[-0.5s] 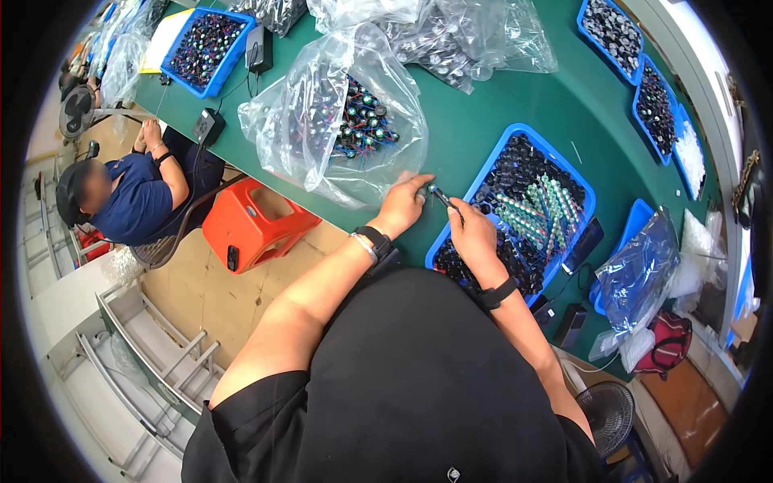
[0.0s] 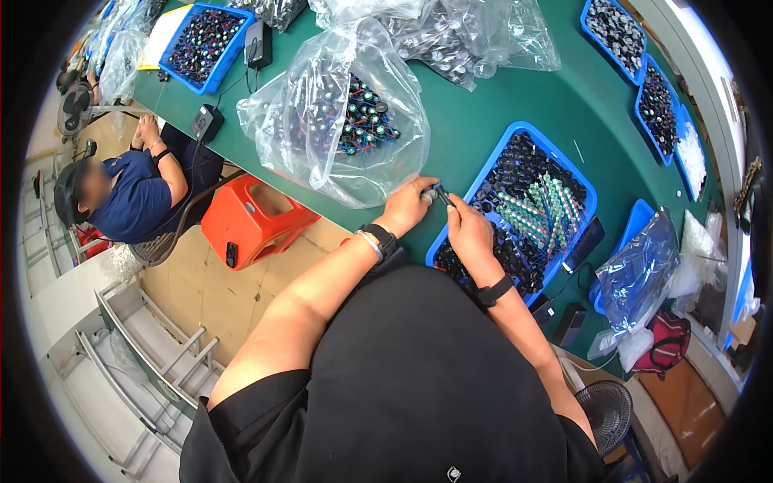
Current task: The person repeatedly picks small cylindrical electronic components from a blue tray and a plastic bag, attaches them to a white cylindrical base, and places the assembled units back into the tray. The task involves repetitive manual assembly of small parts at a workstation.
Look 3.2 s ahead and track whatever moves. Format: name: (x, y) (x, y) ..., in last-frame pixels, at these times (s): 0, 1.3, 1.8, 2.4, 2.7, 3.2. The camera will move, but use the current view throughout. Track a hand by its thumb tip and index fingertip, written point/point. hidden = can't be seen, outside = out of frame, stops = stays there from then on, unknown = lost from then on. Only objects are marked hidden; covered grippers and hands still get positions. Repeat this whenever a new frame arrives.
metal tweezers: (446, 199) (509, 176) (506, 186) stops
small round green circuit board: hidden hidden (525, 227) (517, 251) (509, 243) (511, 241)
small black plastic cap: hidden hidden hidden (489, 234) (507, 238) (507, 231)
left hand: (431, 195)/(436, 181) (435, 195)/(438, 183) (407, 152)/(391, 126) (487, 238)/(488, 230) (504, 244)/(506, 231) (499, 250)/(509, 223)
right hand: (453, 209)/(455, 197) (515, 187)/(515, 177) (530, 229)/(528, 224) (522, 256)/(520, 246) (515, 248)/(511, 240) (518, 247)/(515, 238)

